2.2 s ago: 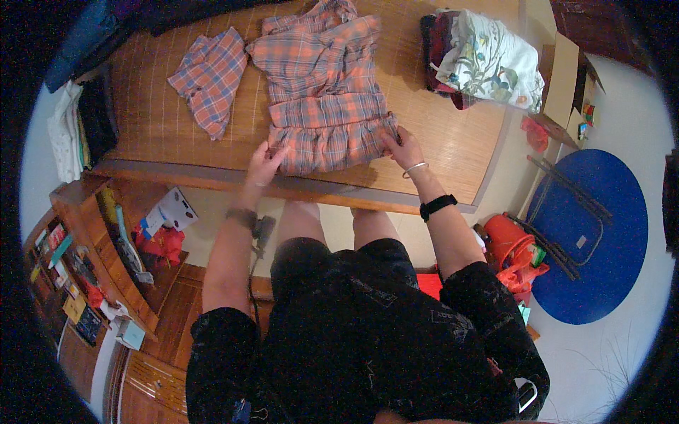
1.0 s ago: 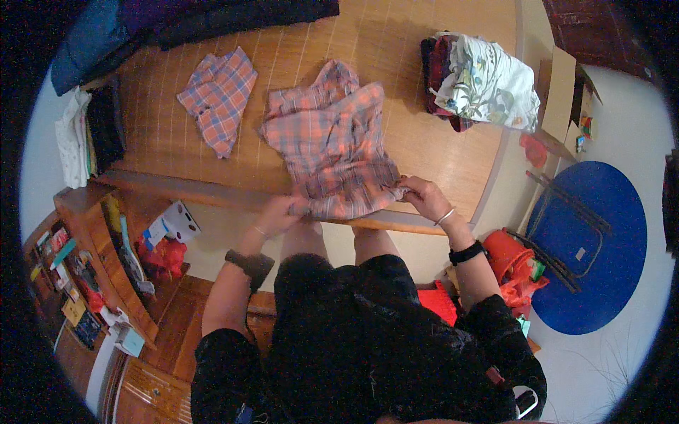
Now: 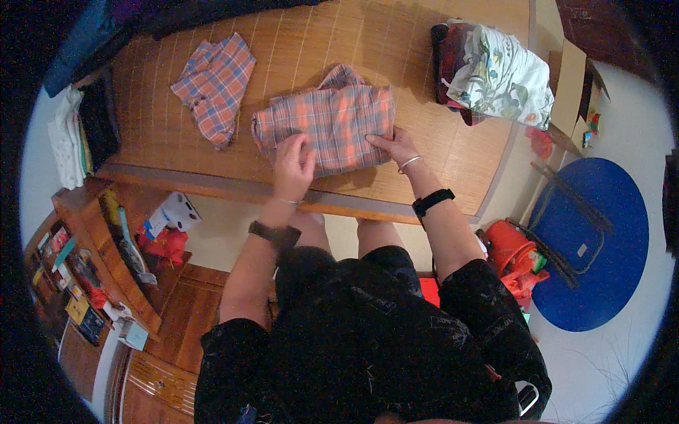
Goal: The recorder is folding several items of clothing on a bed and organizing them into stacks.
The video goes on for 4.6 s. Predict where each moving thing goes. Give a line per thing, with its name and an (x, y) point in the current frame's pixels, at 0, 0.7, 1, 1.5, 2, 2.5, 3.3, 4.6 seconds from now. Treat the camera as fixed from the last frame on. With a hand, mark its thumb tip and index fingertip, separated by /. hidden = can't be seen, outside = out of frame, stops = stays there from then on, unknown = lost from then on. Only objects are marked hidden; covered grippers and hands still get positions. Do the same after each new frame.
orange and gray plaid shirt: (327, 127) (392, 101) (356, 131) (353, 136) (357, 134) (349, 135) (349, 142) (352, 142)
left hand: (311, 150)/(300, 132) (344, 125)/(357, 115) (286, 138)/(295, 136) (328, 118)/(312, 105) (319, 100)/(315, 96) (292, 108)/(297, 106) (312, 143)/(306, 138) (305, 116)/(299, 113)
right hand: (374, 134)/(377, 125) (360, 152)/(371, 141) (319, 209)/(315, 188) (390, 156)/(390, 145) (388, 149)/(388, 142) (397, 112)/(397, 101) (408, 106)/(409, 101) (407, 112)/(409, 99)

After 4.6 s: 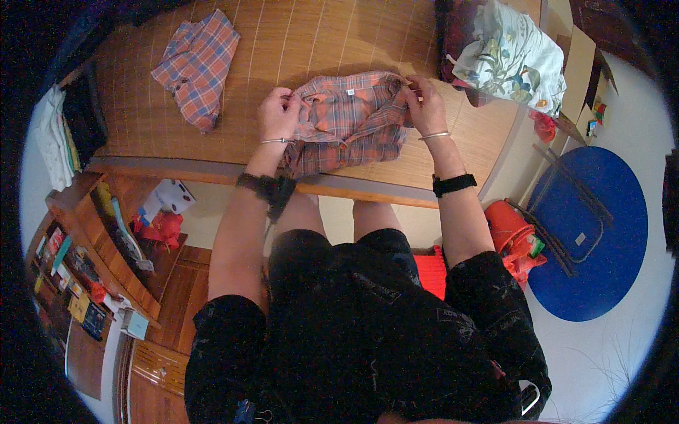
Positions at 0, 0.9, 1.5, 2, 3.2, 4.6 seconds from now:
orange and gray plaid shirt: (346, 122) (346, 120) (344, 121) (346, 119) (486, 76) (506, 64)
left hand: (295, 95)/(289, 92) (321, 82)/(314, 89) (300, 106)/(292, 105) (281, 106)/(273, 106) (442, 56)/(427, 41) (202, 99)/(194, 101)
right hand: (406, 90)/(409, 77) (401, 79)/(405, 73) (397, 102)/(404, 98) (403, 106)/(407, 97) (534, 109)/(534, 102) (386, 171)/(386, 162)

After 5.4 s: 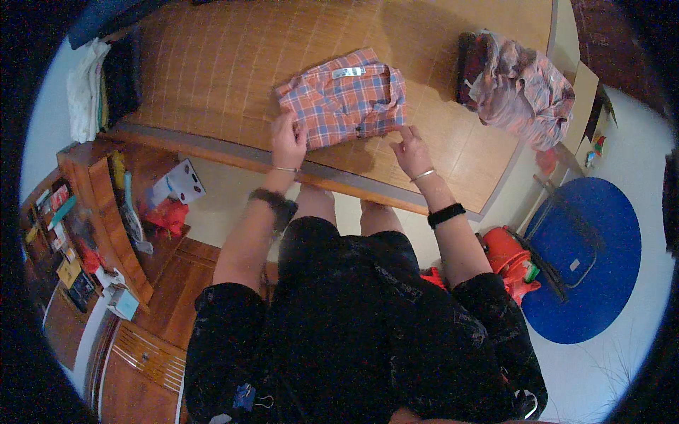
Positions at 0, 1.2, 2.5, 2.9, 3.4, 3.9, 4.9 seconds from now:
orange and blue plaid shorts: (344, 101) (349, 107) (447, 278) (458, 277) (461, 281) (462, 278) (461, 270)
left hand: (305, 126)/(301, 116) (297, 122)/(290, 121) (310, 235)/(299, 234) (318, 251)/(306, 252) (322, 255)/(312, 254) (336, 265)/(322, 262) (318, 242)/(306, 238)
right hand: (394, 144)/(395, 129) (412, 107)/(418, 100) (528, 185)/(518, 185) (535, 180)/(521, 181) (534, 179)/(522, 187) (528, 170)/(516, 176) (529, 178)/(517, 183)

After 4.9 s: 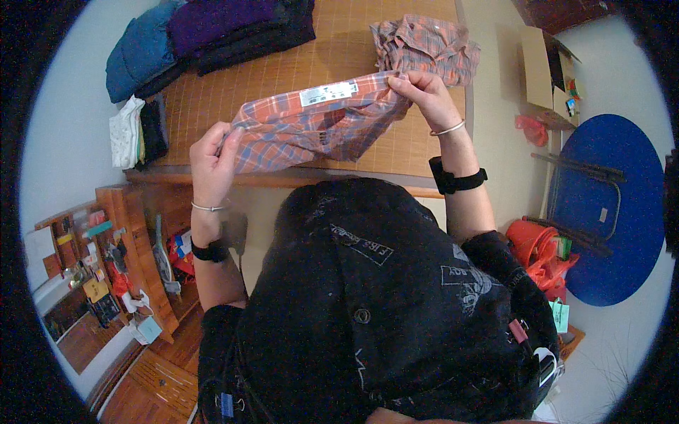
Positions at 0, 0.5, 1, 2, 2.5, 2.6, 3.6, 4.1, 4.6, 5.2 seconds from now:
right hand: (394, 79)/(395, 91) (391, 84)/(390, 92) (391, 91)/(395, 99) (389, 95)/(402, 101) (387, 96)/(400, 101) (388, 95)/(400, 100) (387, 90)/(389, 96) (388, 88)/(388, 96) (387, 90)/(389, 101) (387, 97)/(398, 106)

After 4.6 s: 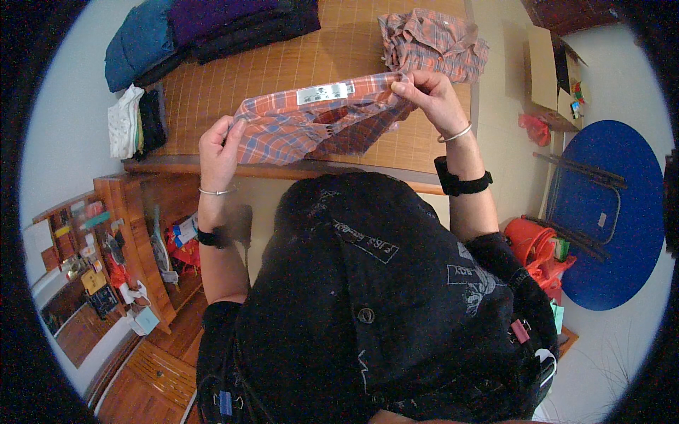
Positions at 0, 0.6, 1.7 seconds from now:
orange and blue plaid shorts: (320, 119) (320, 122) (318, 133)
left hand: (243, 120)/(243, 126) (238, 125)/(241, 127) (235, 137)/(237, 134)
right hand: (397, 84)/(399, 95) (398, 91)/(409, 100) (394, 109)/(403, 107)

